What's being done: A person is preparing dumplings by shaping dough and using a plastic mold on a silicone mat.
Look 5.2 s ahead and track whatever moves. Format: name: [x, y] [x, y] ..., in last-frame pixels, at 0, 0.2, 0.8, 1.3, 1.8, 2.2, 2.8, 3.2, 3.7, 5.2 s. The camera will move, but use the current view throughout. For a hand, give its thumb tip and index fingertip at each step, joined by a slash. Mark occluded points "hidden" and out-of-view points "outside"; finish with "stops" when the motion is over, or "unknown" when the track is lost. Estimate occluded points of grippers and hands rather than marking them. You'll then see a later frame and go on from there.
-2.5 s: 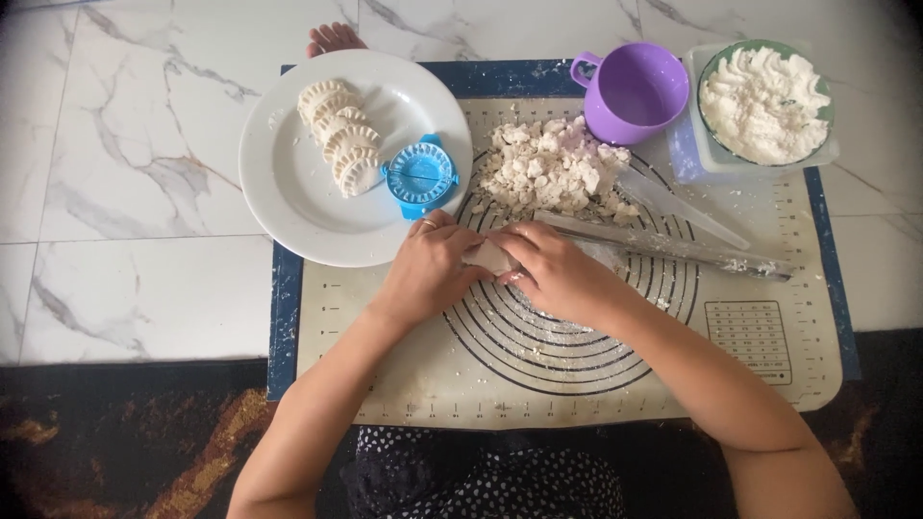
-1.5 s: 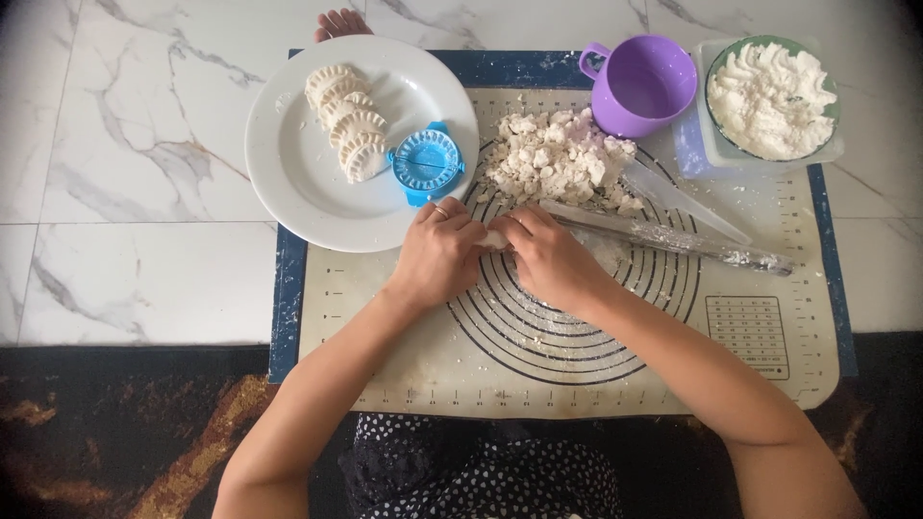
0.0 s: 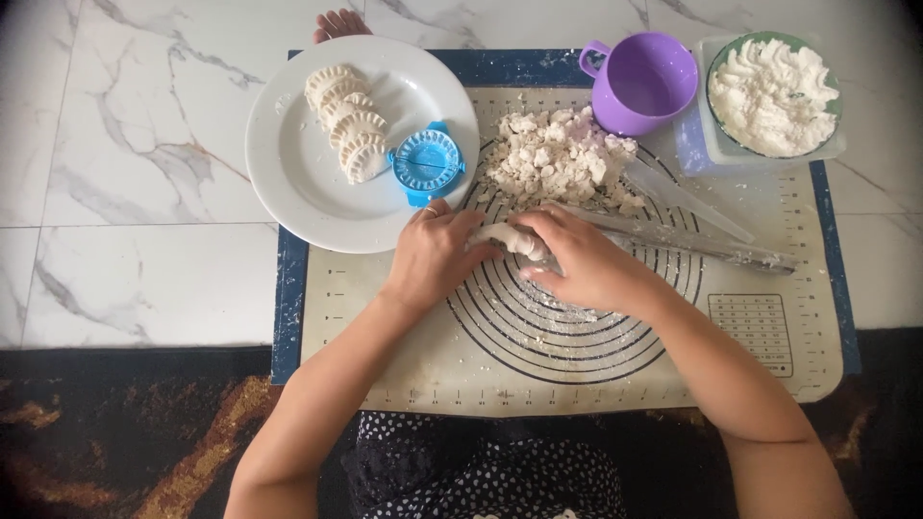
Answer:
white dough piece: [508, 238] [513, 237] [507, 233] [504, 235] [496, 235] [487, 227] [488, 219] [492, 229] stops
left hand: [492, 250]/[479, 218] [501, 249]/[482, 221] [524, 274]/[492, 217] [496, 252]/[499, 224] [487, 239]/[487, 222] [477, 228]/[476, 217] [475, 226]/[475, 209] [479, 243]/[479, 211] [497, 252]/[482, 209] [490, 237]/[481, 234]
right hand: [532, 271]/[516, 220] [561, 261]/[522, 211] [538, 252]/[512, 203] [528, 252]/[506, 205] [523, 239]/[498, 209] [513, 229]/[489, 208] [517, 217]/[491, 206] [521, 230]/[498, 217] [526, 255]/[498, 211] [528, 234]/[500, 220]

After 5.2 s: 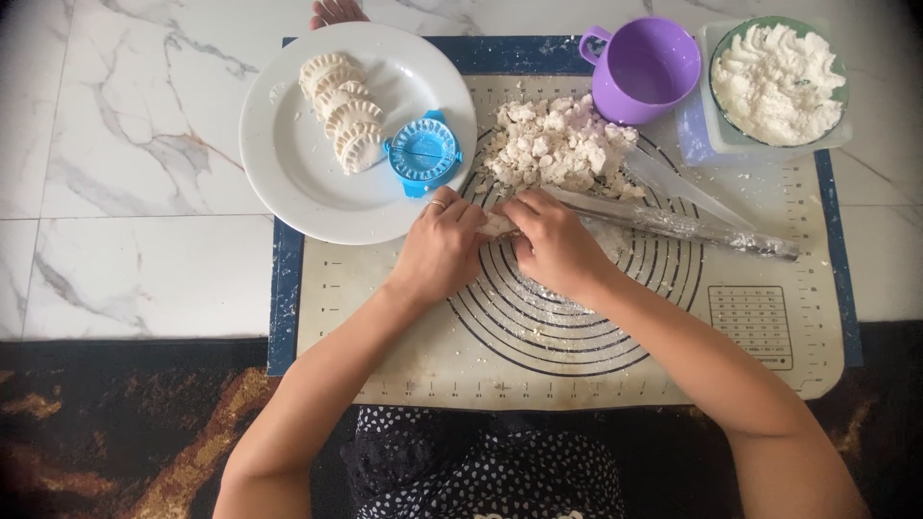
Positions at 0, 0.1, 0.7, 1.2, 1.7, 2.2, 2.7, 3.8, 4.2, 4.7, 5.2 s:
white dough piece: [495, 225] [495, 224] [494, 218] [489, 231] [491, 232] [493, 231] [494, 231] [494, 231] [492, 232] [487, 230] [492, 246]
left hand: [490, 229]/[481, 226] [490, 230]/[481, 225] [487, 225]/[480, 217] [495, 247]/[478, 208] [492, 244]/[478, 221] [492, 239]/[477, 226] [490, 238]/[477, 228] [489, 237]/[477, 230] [488, 239]/[477, 227] [497, 246]/[476, 221] [501, 265]/[484, 225]
right hand: [528, 227]/[500, 212] [530, 227]/[500, 212] [525, 225]/[501, 206] [518, 248]/[499, 225] [519, 236]/[493, 215] [522, 231]/[493, 217] [519, 230]/[493, 218] [519, 231]/[499, 222] [515, 236]/[499, 222] [508, 241]/[488, 220] [521, 253]/[502, 226]

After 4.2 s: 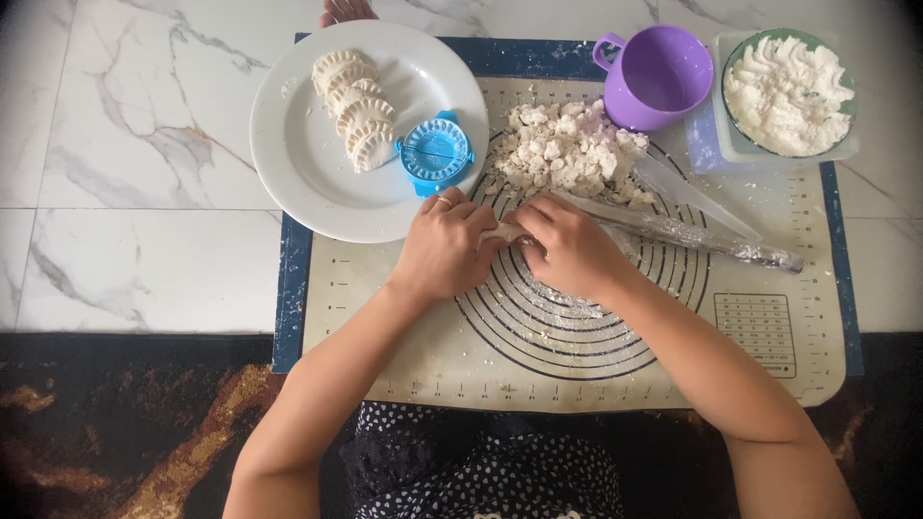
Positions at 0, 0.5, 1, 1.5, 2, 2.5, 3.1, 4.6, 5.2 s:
white dough piece: [505, 232] [500, 230] [505, 246] [506, 242] [511, 241] [510, 240] [513, 239] [531, 245] [531, 240]
left hand: [500, 239]/[489, 227] [509, 246]/[489, 221] [513, 266]/[497, 225] [506, 259]/[496, 231] [508, 252]/[498, 239] [507, 243]/[497, 243] [501, 245]/[498, 221] [547, 273]/[539, 248] [535, 251]/[529, 248]
right hand: [529, 237]/[513, 222] [521, 241]/[503, 221] [533, 253]/[515, 226] [527, 246]/[518, 226] [529, 244]/[517, 235] [527, 243]/[518, 239] [528, 260]/[505, 216] [538, 246]/[540, 152] [540, 235]/[540, 152]

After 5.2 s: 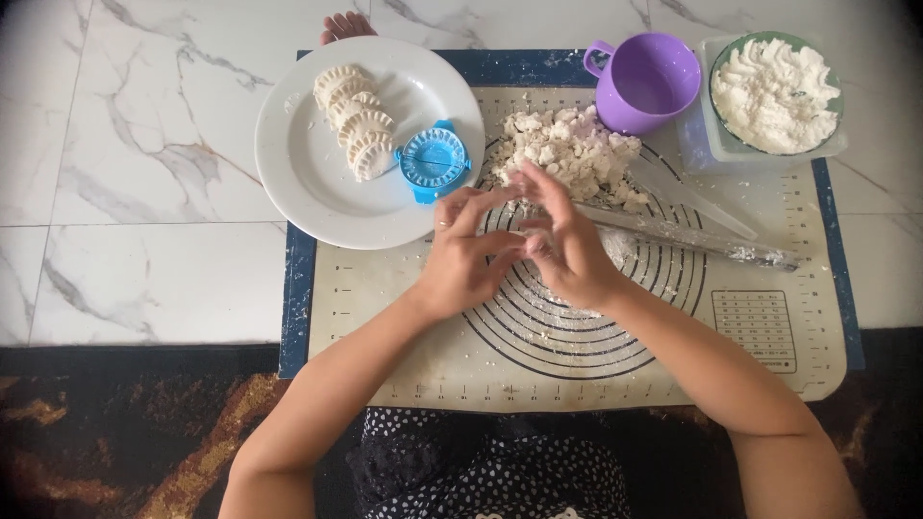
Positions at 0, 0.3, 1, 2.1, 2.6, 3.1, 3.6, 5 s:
white dough piece: [522, 239] [522, 241] [526, 236] [512, 229] [509, 228] [508, 223] [512, 223] [514, 250]
white dough piece: hidden hidden hidden hidden hidden hidden [450, 211] [430, 209]
translucent plastic knife: [694, 199] [694, 199] [672, 190] [520, 244] [515, 248] [508, 238] [614, 160] [635, 174]
left hand: [529, 251]/[523, 248] [519, 246]/[512, 236] [514, 242]/[515, 220] [499, 245]/[481, 235] [499, 244]/[481, 236] [495, 246]/[482, 232] [473, 206]/[457, 195] [428, 225]/[426, 175]
right hand: [530, 233]/[529, 154] [569, 203]/[572, 129] [685, 190]/[697, 192] [547, 273]/[538, 254] [535, 262]/[530, 247] [537, 254]/[527, 234] [620, 174]/[626, 172] [526, 254]/[508, 242]

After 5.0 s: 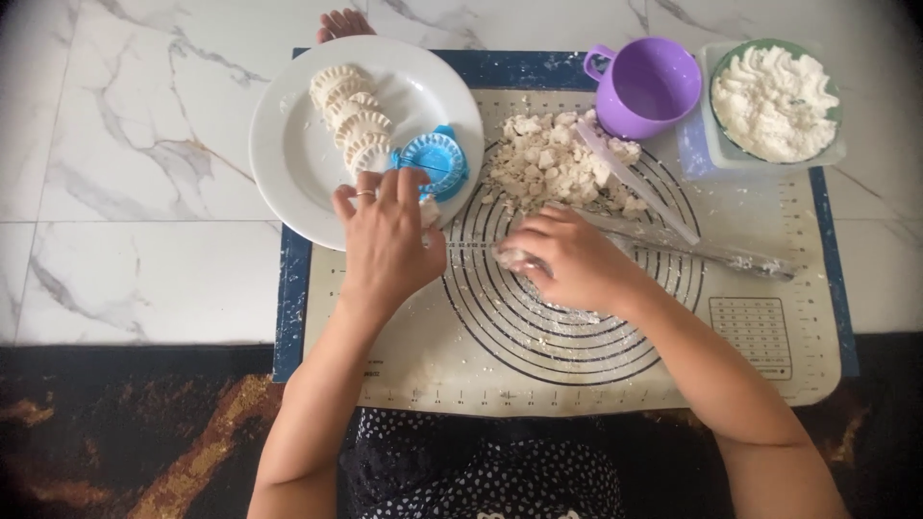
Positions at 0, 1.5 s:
white dough piece: [512, 257] [497, 240]
white dough piece: [427, 215] [406, 226]
left hand: [424, 231]/[423, 181] [483, 232]/[482, 237]
right hand: [524, 261]/[506, 248] [529, 238]/[492, 225]

